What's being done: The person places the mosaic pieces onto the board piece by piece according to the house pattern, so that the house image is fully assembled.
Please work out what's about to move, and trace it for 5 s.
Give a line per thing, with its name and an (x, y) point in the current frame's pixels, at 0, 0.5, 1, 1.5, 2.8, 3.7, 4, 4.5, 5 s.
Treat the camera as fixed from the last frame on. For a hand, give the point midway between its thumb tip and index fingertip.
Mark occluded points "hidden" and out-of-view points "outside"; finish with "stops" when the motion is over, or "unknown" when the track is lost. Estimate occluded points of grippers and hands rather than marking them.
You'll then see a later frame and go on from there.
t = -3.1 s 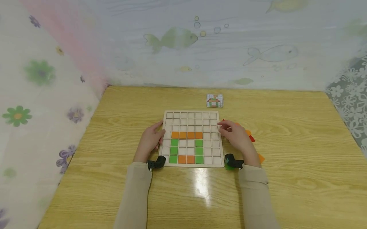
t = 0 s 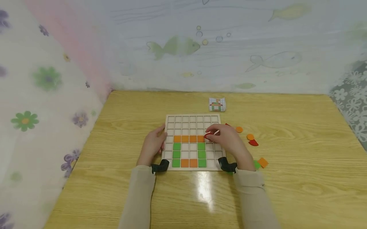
red quarter-circle tile: (208, 135) (192, 136) (181, 134) (171, 136) (170, 140) stops
right hand: (204, 135) (190, 134) (180, 133) (170, 134) (169, 137) (169, 134) (170, 136) (176, 132) (200, 130)

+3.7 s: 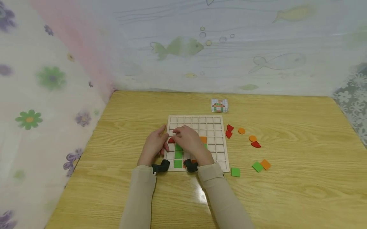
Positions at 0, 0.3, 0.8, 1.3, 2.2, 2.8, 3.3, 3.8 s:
right hand: (171, 135) (172, 136) (178, 133) (202, 131) (229, 130) (226, 135) (227, 139) (229, 139)

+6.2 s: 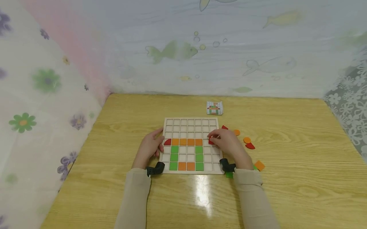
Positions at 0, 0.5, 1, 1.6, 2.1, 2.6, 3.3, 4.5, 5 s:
green square tile: (229, 175) (229, 175) (229, 175) (229, 175) (229, 175) (229, 175) (229, 175) (229, 168) (226, 159)
right hand: (208, 138) (204, 139) (203, 141) (203, 140) (205, 135) (213, 141) (220, 161) (227, 169) (224, 161)

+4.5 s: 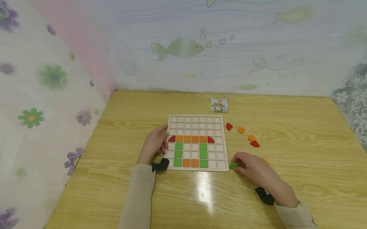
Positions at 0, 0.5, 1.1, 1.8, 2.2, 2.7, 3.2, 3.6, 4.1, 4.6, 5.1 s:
green square tile: (234, 166) (231, 157) (214, 151) (203, 146) (200, 144) (196, 138) (191, 136) (190, 133) stops
right hand: (232, 167) (228, 158) (211, 152) (200, 144) (196, 142) (194, 137) (189, 133) (187, 130) stops

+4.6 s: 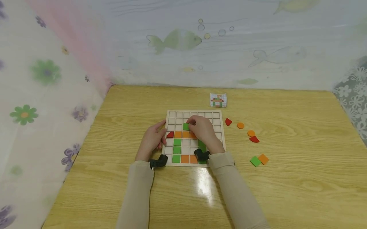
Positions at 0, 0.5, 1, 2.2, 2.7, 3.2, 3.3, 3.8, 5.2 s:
green square tile: (255, 162) (255, 162) (255, 162) (255, 162) (255, 162) (255, 162) (255, 162) (255, 162) (251, 155)
right hand: (186, 125) (186, 127) (183, 125) (207, 139) (224, 145) (239, 151) (242, 152) (251, 159) (247, 154)

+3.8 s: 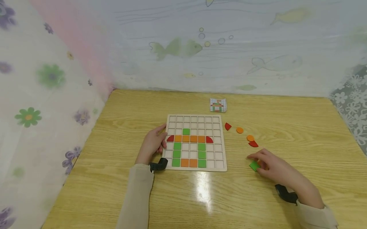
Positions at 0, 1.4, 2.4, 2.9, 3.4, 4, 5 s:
green square tile: (254, 166) (250, 159) (224, 150) (215, 144) (206, 139) (199, 134) (194, 131)
right hand: (250, 163) (246, 158) (221, 148) (213, 143) (205, 138) (198, 133) (193, 129)

